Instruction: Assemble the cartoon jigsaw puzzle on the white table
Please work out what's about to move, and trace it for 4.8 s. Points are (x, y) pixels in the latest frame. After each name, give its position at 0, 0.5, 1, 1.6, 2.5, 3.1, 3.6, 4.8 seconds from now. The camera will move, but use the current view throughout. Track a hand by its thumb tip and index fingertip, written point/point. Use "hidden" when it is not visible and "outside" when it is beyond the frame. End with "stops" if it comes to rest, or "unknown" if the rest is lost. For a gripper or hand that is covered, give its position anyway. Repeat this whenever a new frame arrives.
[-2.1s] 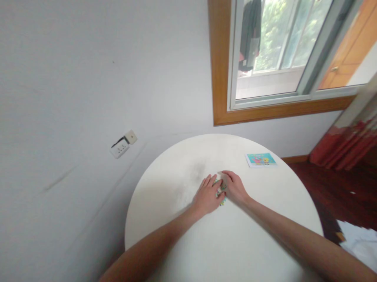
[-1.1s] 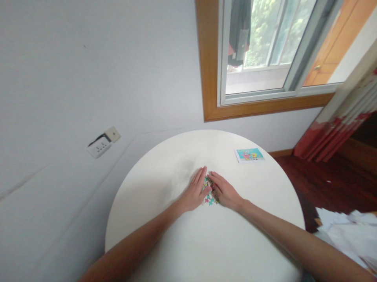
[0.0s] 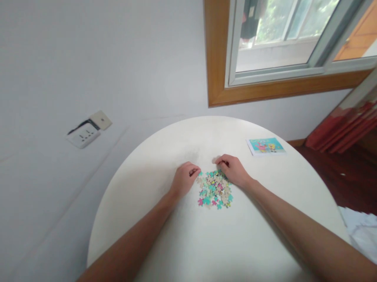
left hand: (199, 170)/(200, 172) (199, 183)/(199, 180) (196, 177)/(189, 184) (205, 182)/(212, 179) (199, 175)/(200, 176) (188, 171)/(186, 174) (201, 178)/(208, 170) (204, 178)/(209, 173)
right hand: (223, 165)/(215, 165) (225, 162)/(218, 163) (226, 169)/(219, 169) (227, 169)/(217, 167) (231, 167)/(219, 165) (217, 175)/(210, 170) (216, 176)/(208, 171) (231, 166)/(221, 162)

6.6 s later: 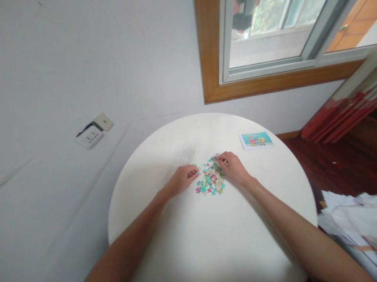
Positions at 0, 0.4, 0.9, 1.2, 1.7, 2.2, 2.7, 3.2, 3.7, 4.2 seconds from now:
left hand: (198, 175)/(198, 176) (201, 174)/(200, 173) (199, 178)/(197, 182) (207, 177)/(210, 173) (206, 175)/(208, 176) (186, 180)/(185, 187) (211, 175)/(215, 173) (199, 167)/(201, 171) (187, 184)/(177, 187) (212, 179)/(215, 176)
right hand: (220, 161)/(215, 162) (207, 172)/(207, 175) (236, 174)/(234, 174) (225, 173)/(221, 170) (230, 167)/(227, 168) (229, 166)/(226, 167) (218, 179)/(217, 178) (239, 164)/(235, 165) (235, 168)/(232, 166) (214, 169)/(209, 169)

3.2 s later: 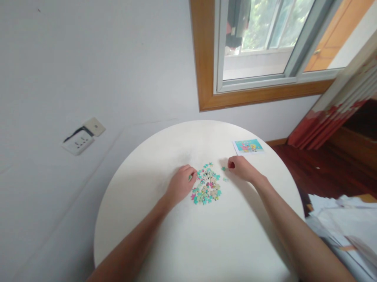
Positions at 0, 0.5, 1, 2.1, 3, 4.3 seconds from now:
left hand: (195, 173)/(196, 178) (181, 191)/(171, 195) (207, 186)/(211, 183) (190, 179)/(192, 178) (193, 188)/(193, 189) (198, 200)/(198, 197)
right hand: (233, 170)/(229, 171) (229, 174)/(227, 172) (209, 176)/(205, 176) (230, 161)/(229, 165) (217, 174)/(214, 175) (230, 180)/(227, 182)

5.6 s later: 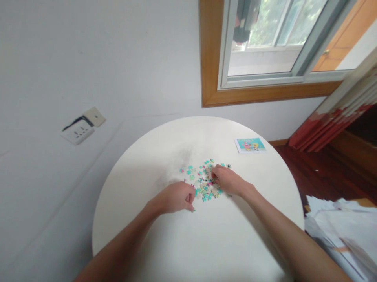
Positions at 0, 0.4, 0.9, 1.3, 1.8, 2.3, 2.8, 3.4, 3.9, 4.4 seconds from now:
left hand: (192, 209)/(188, 206) (195, 193)/(195, 192) (181, 202)/(177, 202) (200, 197)/(201, 193) (197, 198)/(195, 202) (201, 190)/(201, 190) (200, 186)/(200, 190) (203, 194)/(200, 196) (209, 193)/(211, 193) (200, 201)/(198, 207)
right hand: (217, 182)/(214, 181) (230, 179)/(227, 180) (231, 186)/(228, 183) (223, 185)/(222, 184) (241, 182)/(239, 180) (218, 190)/(217, 187) (223, 186)/(220, 190) (217, 210)/(217, 212) (216, 196)/(215, 191) (229, 197)/(225, 200)

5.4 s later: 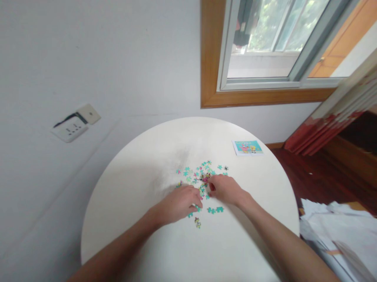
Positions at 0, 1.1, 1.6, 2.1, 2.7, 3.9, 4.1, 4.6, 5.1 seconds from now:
right hand: (211, 194)/(212, 191) (235, 175)/(235, 175) (219, 179)/(218, 180) (206, 193)/(206, 198) (208, 188)/(211, 194) (206, 179)/(201, 165) (210, 179)/(204, 165) (212, 180)/(203, 170) (222, 167)/(215, 164)

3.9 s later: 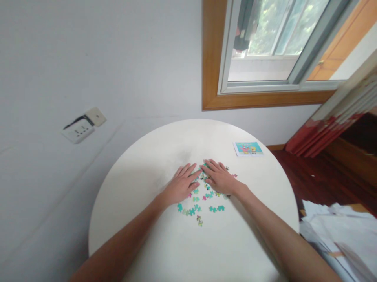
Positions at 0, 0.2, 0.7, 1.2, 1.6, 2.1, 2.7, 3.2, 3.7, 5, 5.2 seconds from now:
left hand: (198, 183)/(202, 171) (199, 184)/(203, 171) (202, 186)/(208, 175) (193, 174)/(197, 167) (186, 181)/(190, 171) (197, 198)/(194, 179) (197, 180)/(199, 170) (185, 172)/(188, 165) (205, 224)/(209, 189) (180, 170)/(185, 164) (182, 170)/(187, 164)
right hand: (207, 179)/(202, 166) (211, 179)/(205, 166) (213, 180)/(204, 171) (223, 167)/(216, 164) (217, 183)/(211, 175) (221, 179)/(215, 173) (216, 177)/(210, 170) (224, 165)/(217, 163) (218, 174)/(213, 168) (226, 167)/(220, 162) (225, 160)/(220, 158)

